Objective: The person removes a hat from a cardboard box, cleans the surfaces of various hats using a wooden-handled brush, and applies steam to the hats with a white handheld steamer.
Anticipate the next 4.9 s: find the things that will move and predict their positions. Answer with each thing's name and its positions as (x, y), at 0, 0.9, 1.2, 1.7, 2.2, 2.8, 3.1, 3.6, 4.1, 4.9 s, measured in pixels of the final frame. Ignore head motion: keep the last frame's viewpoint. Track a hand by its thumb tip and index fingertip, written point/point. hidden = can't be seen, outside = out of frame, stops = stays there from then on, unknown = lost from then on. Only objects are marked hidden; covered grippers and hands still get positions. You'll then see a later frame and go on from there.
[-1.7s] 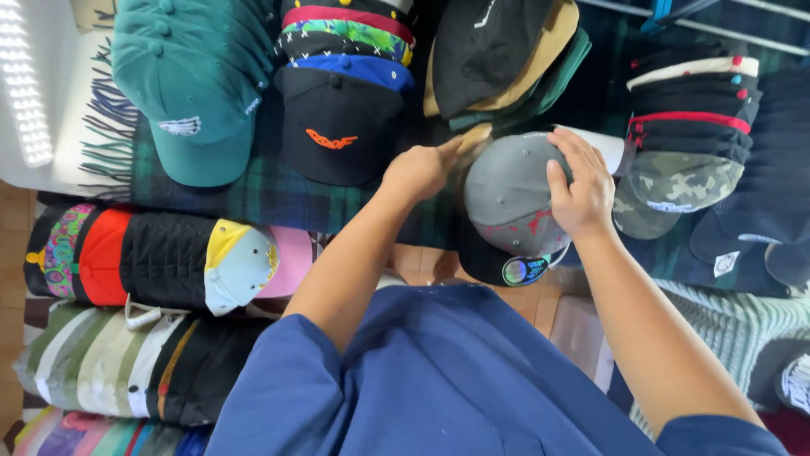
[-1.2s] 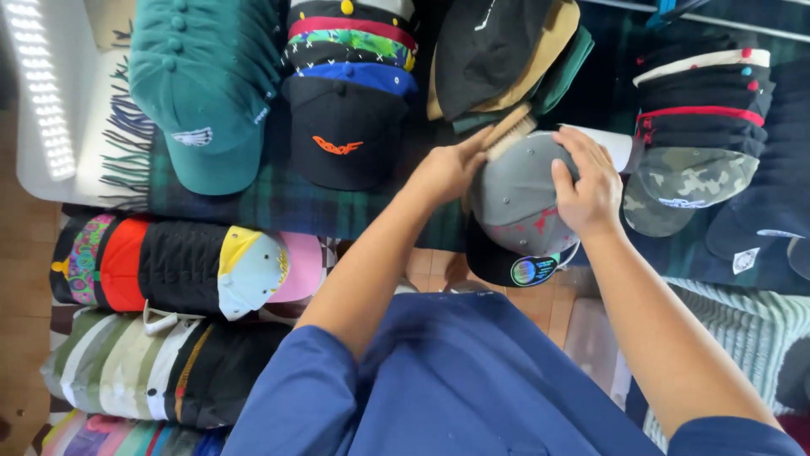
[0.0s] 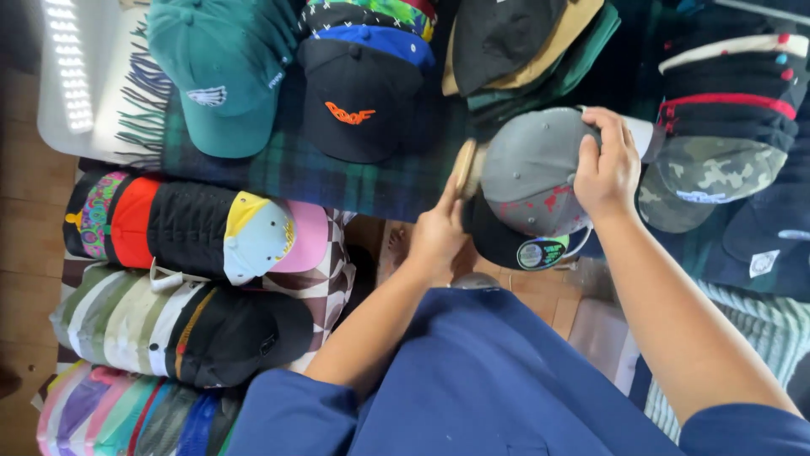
wooden-handled brush: (463, 174) (513, 243) (444, 169) (475, 209) (449, 243) (514, 256) (486, 242) (566, 267) (546, 267) (525, 275)
left hand: (458, 203)/(456, 174) (535, 276)/(501, 252) (463, 198)/(438, 172) (490, 240)/(470, 212) (471, 267)/(444, 245) (533, 286)/(510, 265) (511, 271)/(486, 250) (559, 307)/(562, 280) (526, 301)/(551, 280) (537, 305)/(507, 314)
right hand: (593, 136)/(587, 119) (548, 131)/(532, 114) (552, 129)/(536, 113) (550, 130)/(537, 116) (549, 127)/(535, 113) (551, 129)/(539, 113) stops

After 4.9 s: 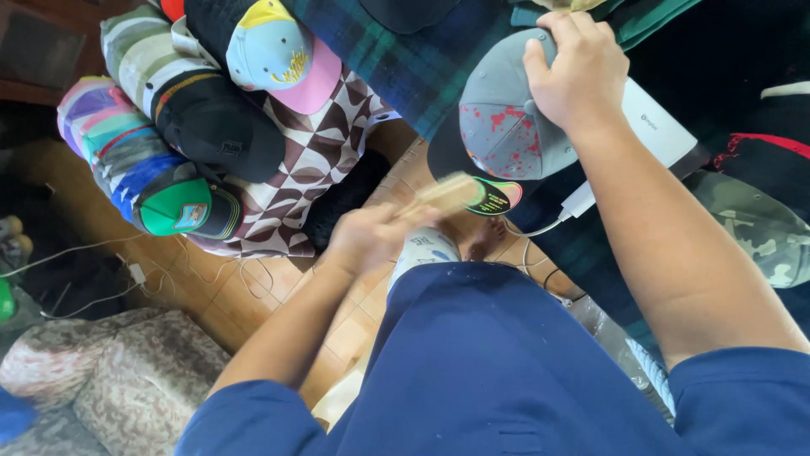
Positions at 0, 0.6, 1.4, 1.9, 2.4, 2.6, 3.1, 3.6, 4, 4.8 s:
wooden-handled brush: (439, 199) (400, 167) (405, 165) (440, 160) (436, 152) (438, 125) (447, 193) (418, 139) (467, 209) (501, 122)
left hand: (427, 227)/(404, 225) (364, 202)/(392, 179) (408, 206)/(397, 181) (449, 205)/(435, 174) (438, 195)/(433, 163) (437, 168)/(435, 135) (445, 241)/(439, 209) (411, 177)/(412, 182) (460, 243)/(458, 214) (468, 177)/(474, 146)
right hand: (534, 45)/(542, 24) (539, 44)/(544, 24) (538, 44)/(539, 24) (537, 44)/(538, 24) (537, 48)/(539, 27) (536, 46)/(540, 26) (535, 46)/(538, 25) (538, 46)/(541, 26) (538, 48)/(541, 29) (586, 35)/(561, 24)

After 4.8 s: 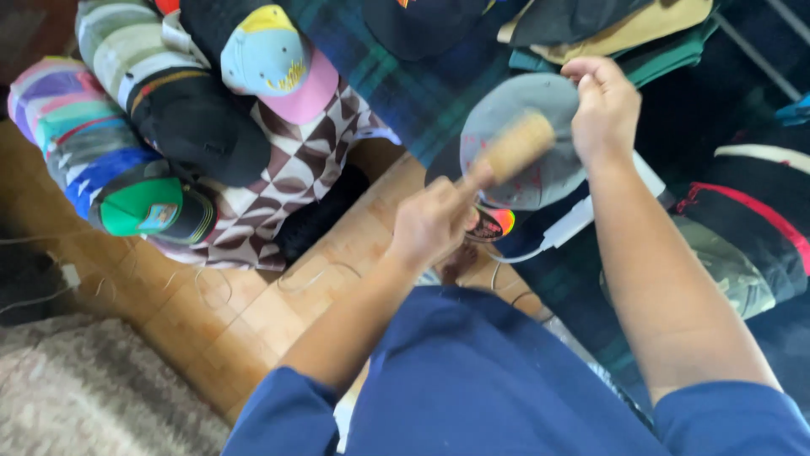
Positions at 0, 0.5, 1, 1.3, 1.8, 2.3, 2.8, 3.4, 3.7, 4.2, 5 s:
wooden-handled brush: (509, 152) (497, 77) (482, 73) (481, 63) (589, 98) (525, 219) (518, 146) (500, 237) (500, 227) (472, 263) (511, 250)
left hand: (471, 200)/(483, 172) (473, 141)/(484, 98) (458, 114)/(465, 84) (450, 98)/(465, 60) (522, 112)/(576, 55) (489, 185)/(528, 173) (479, 171)/(514, 132) stops
right hand: (587, 83)/(565, 70) (604, 82)/(586, 59) (592, 79)/(580, 65) (600, 90)/(594, 74) (530, 179)/(573, 164) (521, 238)/(578, 228) (488, 184)/(528, 151) (471, 244)/(512, 240) (488, 240)/(512, 234) (461, 278)/(489, 270) (489, 259)/(526, 247)

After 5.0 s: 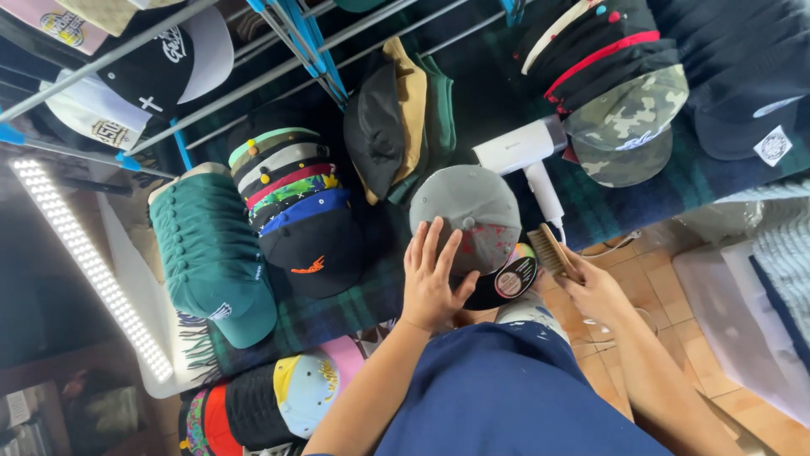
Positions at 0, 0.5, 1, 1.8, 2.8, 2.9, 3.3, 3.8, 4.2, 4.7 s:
wooden-handled brush: (554, 256) (580, 186) (586, 200) hidden hidden hidden hidden hidden hidden (595, 201)
white handheld steamer: (525, 151) (525, 151) (525, 151) (518, 146) (574, 198) (575, 192) (548, 188) (494, 186) (456, 170) (394, 199)
left hand: (478, 272)/(458, 231) (457, 182)/(438, 162) (475, 156)/(457, 170) (475, 157)/(459, 173) (471, 176)/(460, 158) (467, 183)/(460, 162) (430, 196)/(434, 173) (422, 225)/(411, 199) (412, 235)/(411, 213) (422, 255)/(414, 235)
right hand: (557, 279)/(556, 242) (586, 204)/(597, 185) (606, 214)/(611, 214) (517, 184)/(532, 167) (575, 254)/(593, 216) (572, 248)/(597, 207) (556, 245)/(586, 195) (534, 230)/(544, 176) (508, 208)/(505, 155) (463, 214)/(446, 167)

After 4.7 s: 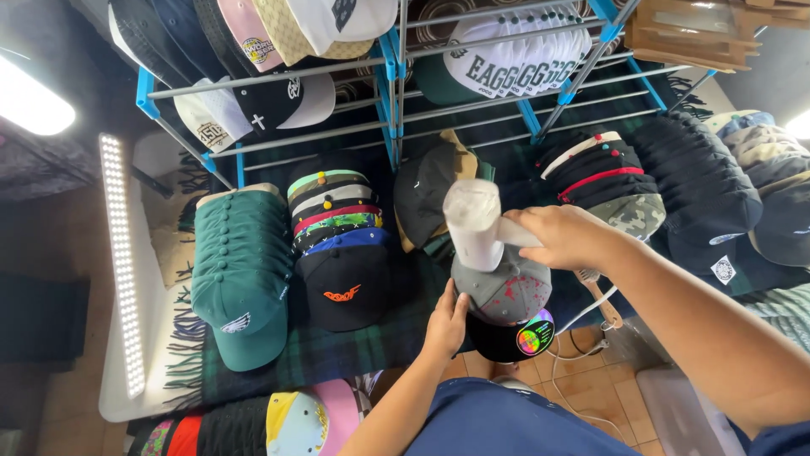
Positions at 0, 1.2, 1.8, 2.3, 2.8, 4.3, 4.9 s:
white handheld steamer: (478, 227) (402, 274) (423, 217) (521, 175) (585, 190) (630, 222) (640, 233)
left hand: (462, 294)/(451, 280) (477, 330)/(457, 312) (480, 342)/(463, 318) (469, 314)/(469, 312) (497, 268)/(474, 245) (505, 240)/(488, 233) (521, 238)/(516, 222)
right hand: (521, 254)/(509, 217) (425, 269)/(419, 267) (445, 216)/(444, 201) (554, 178)/(537, 165) (599, 220)/(591, 205) (622, 261)/(611, 246) (623, 281)/(618, 266)

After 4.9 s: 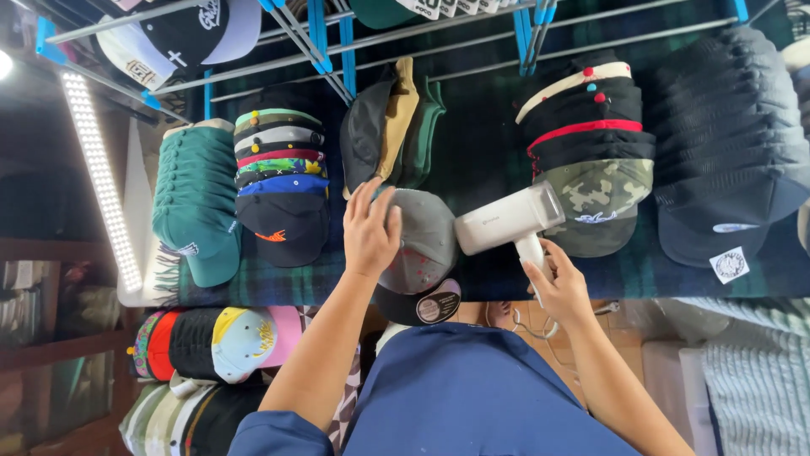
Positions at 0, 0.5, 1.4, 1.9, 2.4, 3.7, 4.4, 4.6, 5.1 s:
white handheld steamer: (514, 220) (511, 251) (480, 312) (454, 330) (481, 288) (468, 306) (478, 297) (451, 333) (343, 311)
left hand: (394, 208)/(393, 189) (410, 228)/(409, 202) (404, 225)/(404, 202) (404, 227)/(405, 204) (405, 228)/(407, 205) (405, 228)/(407, 207) (404, 230)/(407, 208) (403, 228)/(405, 207) (416, 240)/(418, 201)
right hand: (529, 263)/(540, 244) (509, 298)/(529, 282) (454, 351)/(480, 346) (423, 371)/(460, 361) (434, 331)/(480, 317) (422, 350)/(452, 326) (442, 343)/(468, 324) (426, 376)/(445, 363) (361, 351)/(367, 316)

